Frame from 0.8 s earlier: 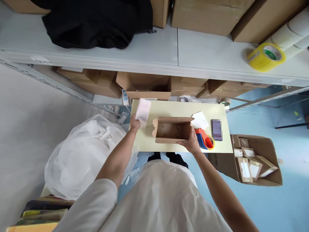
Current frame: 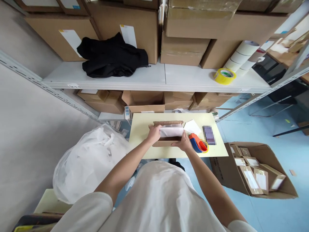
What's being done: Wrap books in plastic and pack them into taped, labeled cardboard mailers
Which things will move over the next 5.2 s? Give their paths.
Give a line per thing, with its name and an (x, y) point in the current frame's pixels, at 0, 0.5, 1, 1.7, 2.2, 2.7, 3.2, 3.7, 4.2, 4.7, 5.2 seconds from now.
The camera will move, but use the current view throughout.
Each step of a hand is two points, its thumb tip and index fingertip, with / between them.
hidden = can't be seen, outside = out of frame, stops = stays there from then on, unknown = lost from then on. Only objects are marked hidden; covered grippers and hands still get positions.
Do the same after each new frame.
pale pink plastic-wrapped item: (171, 131) (165, 133) (165, 133) (165, 133) hidden hidden hidden hidden hidden hidden hidden
blue and orange tape dispenser: (198, 144) (198, 144) (198, 144) (198, 144) (198, 144) (198, 144) (200, 141) (197, 136) (180, 129) (180, 130) (181, 131)
left hand: (158, 131)/(162, 128) (158, 136)/(156, 125) (158, 154)/(157, 132) (157, 137)/(152, 128) (159, 138)/(153, 129) (162, 140)/(154, 130) (171, 142)/(170, 131) (171, 144)/(171, 132) (171, 144)/(172, 134) (167, 125)/(171, 128) (167, 128)/(169, 130)
right hand: (172, 143)/(183, 129) (175, 142)/(185, 129) (183, 143)/(178, 134) (179, 135)/(187, 121) (181, 136)/(178, 129) (175, 142)/(177, 128) (188, 142)/(191, 135) (199, 137)/(200, 140) (178, 123)/(185, 129) (180, 124)/(186, 130) (181, 125)/(188, 130)

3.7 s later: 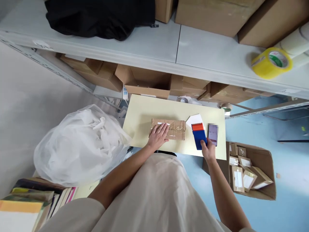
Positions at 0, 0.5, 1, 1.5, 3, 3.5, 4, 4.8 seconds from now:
blue and orange tape dispenser: (199, 136) (179, 128) (180, 129) (181, 131) (181, 132) (181, 132) (201, 135) (197, 132)
left hand: (167, 140)/(171, 127) (167, 141)/(171, 130) (167, 122)/(171, 124) (166, 124)/(167, 127) (153, 128)/(153, 125) (157, 142)/(163, 119) (156, 138)/(162, 119) (181, 140)/(184, 122)
right hand: (201, 139)/(201, 142) (181, 122)/(188, 130) (183, 123)/(188, 131) (183, 125)/(190, 132) (183, 128)/(190, 134) (182, 127)/(189, 134) (200, 131)/(207, 137) (198, 130)/(202, 134)

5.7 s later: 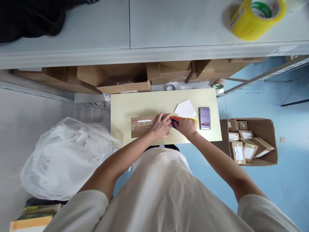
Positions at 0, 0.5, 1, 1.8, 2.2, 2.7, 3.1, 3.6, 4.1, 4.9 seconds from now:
small cardboard box: (150, 126) (151, 125) (151, 124) (146, 120) (145, 120) (146, 122) (148, 123) stops
blue and orange tape dispenser: (180, 121) (190, 128) (188, 131) (188, 131) (189, 129) (184, 126) (184, 126) (179, 131) (183, 126) (172, 139)
left hand: (170, 135)/(171, 128) (152, 131)/(144, 115) (141, 137)/(135, 123) (134, 121)/(130, 116) (158, 128)/(154, 108) (164, 127)/(161, 111) (181, 116)/(179, 116) (177, 119)/(174, 121) (175, 115)/(172, 116) (158, 119)/(158, 117)
right hand: (175, 122)/(181, 126) (188, 134)/(190, 131) (167, 138)/(172, 121) (159, 121)/(161, 117) (182, 137)/(187, 132) (186, 133)/(185, 132) (186, 133)/(184, 133) (182, 137)/(181, 137) (186, 128)/(183, 135) (171, 137)/(167, 141)

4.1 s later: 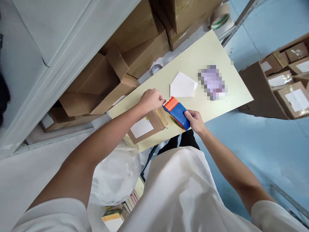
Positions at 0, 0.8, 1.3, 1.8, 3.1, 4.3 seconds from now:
small cardboard box: (146, 124) (146, 124) (143, 127) (142, 126) (142, 130) (138, 117)
blue and orange tape dispenser: (177, 113) (177, 130) (172, 133) (168, 124) (174, 132) (170, 130)
left hand: (166, 102)/(163, 105) (155, 114)/(155, 111) (153, 128)/(155, 121) (147, 116)/(146, 111) (155, 124)/(149, 112) (140, 104)/(134, 96)
right hand: (184, 112)/(186, 120) (177, 126)/(175, 132) (173, 128)/(171, 134) (172, 116)/(165, 119) (184, 135)/(176, 121) (175, 134)/(172, 118)

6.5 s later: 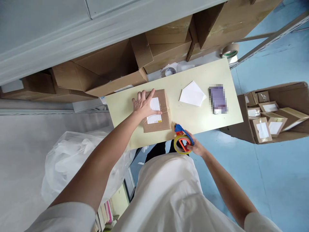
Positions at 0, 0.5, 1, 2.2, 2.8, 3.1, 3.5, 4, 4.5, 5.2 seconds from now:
small cardboard box: (155, 111) (150, 108) (148, 109) (145, 118) (147, 121) (148, 119) (153, 122) (154, 121) (153, 122) (160, 118)
blue and orange tape dispenser: (182, 139) (179, 108) (179, 111) (187, 114) (190, 116) (187, 114) outside outside outside outside
left hand: (161, 113)/(153, 89) (153, 118)/(134, 102) (158, 118)/(149, 94) (159, 127)/(164, 109) (162, 125)/(152, 104) (153, 133)/(151, 114) (151, 145)/(160, 125) (142, 130)/(128, 121) (142, 141)/(134, 130) (138, 132)/(138, 125)
right hand: (186, 147)/(184, 130) (183, 115)/(179, 102) (184, 118)/(180, 104) (187, 110)/(178, 109) (199, 119)/(190, 107) (200, 131)/(196, 111) unknown

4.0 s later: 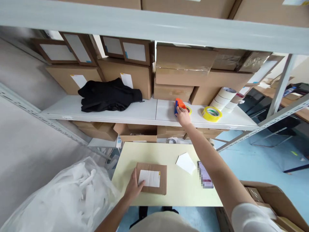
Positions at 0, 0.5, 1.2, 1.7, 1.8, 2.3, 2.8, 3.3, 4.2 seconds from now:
small cardboard box: (151, 178) (150, 179) (159, 174) (160, 175) (161, 176) (159, 176) (157, 179) stops
white shipping label sheets: (186, 164) (186, 164) (186, 164) (186, 164) (186, 164) (186, 164) (185, 162) (187, 160) (181, 157)
left hand: (142, 181)/(134, 168) (138, 193)/(134, 178) (144, 176)/(143, 172) (147, 178)/(145, 169) (150, 182)/(150, 172) (157, 177)/(157, 176) (174, 166)/(174, 167) (181, 161)/(180, 158) (177, 150)/(173, 148)
right hand: (176, 114)/(175, 107) (171, 201)/(172, 178) (175, 176)/(173, 178) (176, 177)/(178, 170) (174, 182)/(175, 172) (182, 177)/(181, 170) (187, 172)/(183, 168) (189, 166)/(189, 168) (187, 157)/(186, 159)

